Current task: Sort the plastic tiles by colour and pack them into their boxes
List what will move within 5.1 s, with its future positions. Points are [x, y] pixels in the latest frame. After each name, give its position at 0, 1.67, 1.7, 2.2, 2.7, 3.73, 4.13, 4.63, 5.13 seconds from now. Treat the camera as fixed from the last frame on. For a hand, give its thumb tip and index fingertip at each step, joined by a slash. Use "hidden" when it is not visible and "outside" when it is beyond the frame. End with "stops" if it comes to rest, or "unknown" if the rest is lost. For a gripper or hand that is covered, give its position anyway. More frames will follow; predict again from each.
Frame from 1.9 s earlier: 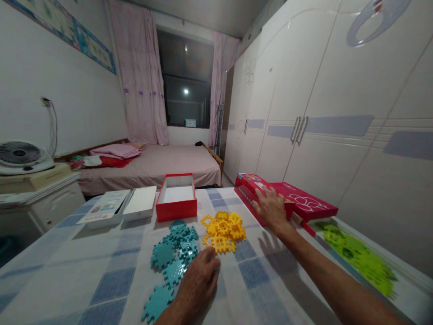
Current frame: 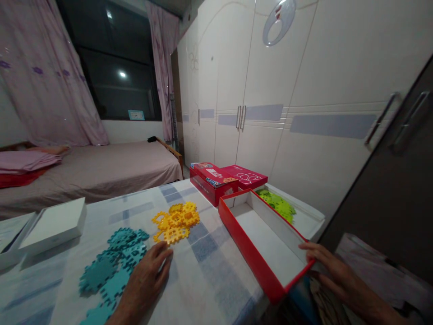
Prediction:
plain red box lid: [264, 240] [300, 207] [299, 206] [295, 202] [255, 203] stops
plain white box: [54, 236] [54, 236] [54, 236] [54, 236] [54, 236] [54, 236] [54, 236] [63, 231] [71, 226]
flat white cardboard lid: [57, 220] [57, 220] [57, 220] [57, 220] [57, 220] [57, 220] [57, 220] [66, 215] [70, 215]
left hand: [169, 260]/[173, 252] [169, 260]/[174, 251] [169, 260]/[174, 251] [169, 261]/[173, 252] [168, 260]/[174, 254] [78, 218]/[43, 213] [76, 218]/[31, 229] [77, 222]/[43, 226] [81, 219]/[62, 226]
right hand: [314, 269]/[302, 256] [334, 209]/[330, 219] [333, 209]/[329, 219] [326, 209]/[323, 220] unknown

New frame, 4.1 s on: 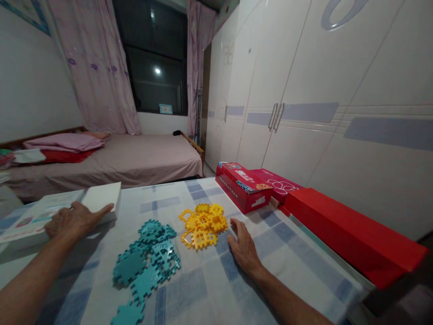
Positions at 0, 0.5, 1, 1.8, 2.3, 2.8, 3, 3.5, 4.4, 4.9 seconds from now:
plain white box: [106, 214] [98, 213] [113, 209] [196, 307] outside stops
flat white cardboard lid: [101, 197] [105, 198] [112, 198] [186, 270] [182, 291] [99, 254] [102, 254] [91, 266] stops
large handful of yellow tiles: [206, 228] [206, 228] [206, 228] [206, 228] [206, 228] [206, 228] [206, 227] [209, 228] outside outside
left hand: [116, 202]/[81, 206] [117, 207]/[90, 205] [120, 205]/[105, 208] [166, 316]/[164, 260] outside/[149, 290] [86, 282]/[87, 263] [86, 290]/[93, 260] [202, 274]/[207, 238] [173, 255]/[189, 246] [181, 263]/[191, 249]
right hand: [232, 236]/[230, 221] [230, 233]/[230, 220] [232, 237]/[230, 221] [232, 236]/[229, 222] [232, 236]/[229, 223] [219, 224]/[222, 206] [208, 218]/[216, 203] [215, 215]/[216, 208] [203, 246]/[196, 234] [208, 240]/[206, 222]

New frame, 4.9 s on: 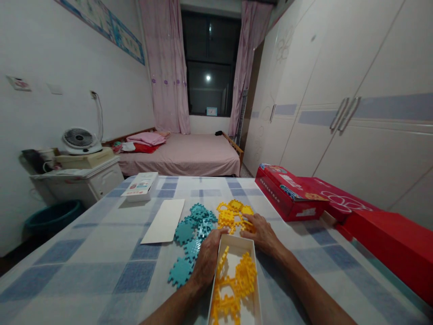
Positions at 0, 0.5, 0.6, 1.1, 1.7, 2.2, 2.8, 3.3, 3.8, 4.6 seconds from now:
few yellow tiles: [246, 225] [252, 222] [260, 216] [223, 322] stops
solid yellow gear tile: hidden hidden [234, 209] [234, 209] [234, 209] [234, 209] [236, 212] [238, 217] [228, 279] [228, 279]
yellow frame tile: hidden hidden hidden hidden hidden hidden hidden [236, 230] [236, 230] [247, 231]
left hand: [222, 240]/[230, 233] [220, 239]/[230, 234] [219, 237]/[230, 235] [222, 239]/[230, 235] [223, 244]/[231, 233] [232, 248]/[234, 234] [216, 230]/[223, 228] [216, 229]/[223, 230] [217, 230]/[224, 230] [222, 236]/[226, 233]
right hand: [243, 233]/[242, 217] [254, 227]/[249, 216] [261, 220]/[257, 210] [244, 266]/[239, 255] [248, 287]/[244, 271] [243, 272]/[232, 252] [222, 226]/[222, 207] [241, 220]/[235, 214] [248, 234]/[238, 223] [250, 245]/[240, 219]

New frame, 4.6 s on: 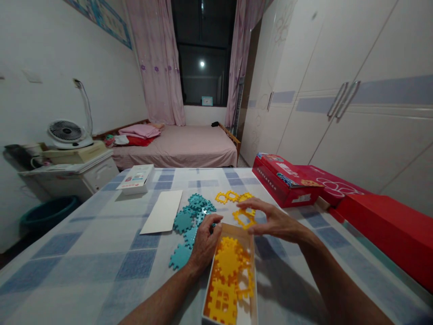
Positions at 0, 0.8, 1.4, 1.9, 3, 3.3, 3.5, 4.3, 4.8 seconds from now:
plain white box: [232, 276] [232, 276] [232, 276] [232, 276] [232, 276] [232, 276] [232, 276] [232, 281] [310, 248]
large handful of yellow tiles: [229, 282] [229, 282] [229, 282] [229, 282] [229, 282] [229, 282] [229, 282] [233, 288] [318, 251]
yellow frame tile: [244, 217] [226, 297] [226, 297] hidden hidden hidden hidden hidden hidden
yellow gear tiles: [246, 198] [251, 201] [260, 199] [227, 263] [227, 263] [227, 263] [227, 263] [230, 262] [306, 233]
pair of yellow frame tiles: [227, 197] [227, 197] [227, 197] [227, 197] [237, 197] [232, 241] [232, 245] hidden hidden
right hand: [247, 229]/[238, 206] [248, 207]/[246, 197] [258, 195]/[256, 193] [241, 233]/[239, 239] [237, 199]/[235, 194] [241, 249]/[231, 225] [240, 265]/[230, 245] outside [346, 289]/[335, 288]

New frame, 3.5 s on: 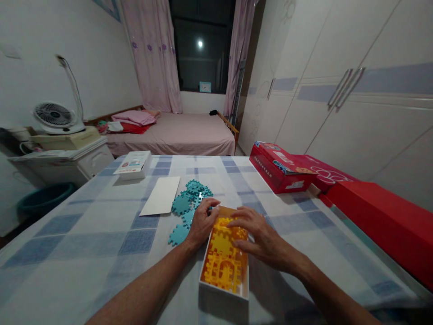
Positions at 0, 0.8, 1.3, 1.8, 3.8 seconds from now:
plain white box: [226, 255] [226, 254] [300, 227] [330, 224] [342, 228]
large handful of yellow tiles: [225, 259] [224, 256] [300, 226] [331, 220] [344, 219]
yellow gear tiles: [222, 242] [224, 238] [296, 214] [328, 211] hidden
left hand: [217, 207]/[221, 205] [219, 210]/[222, 204] [218, 203]/[221, 204] [222, 206]/[224, 207] [167, 214]/[164, 204]
right hand: [234, 241]/[225, 225] [233, 300]/[234, 293] [327, 260]/[317, 259] [336, 242]/[340, 227] [330, 250]/[338, 237]

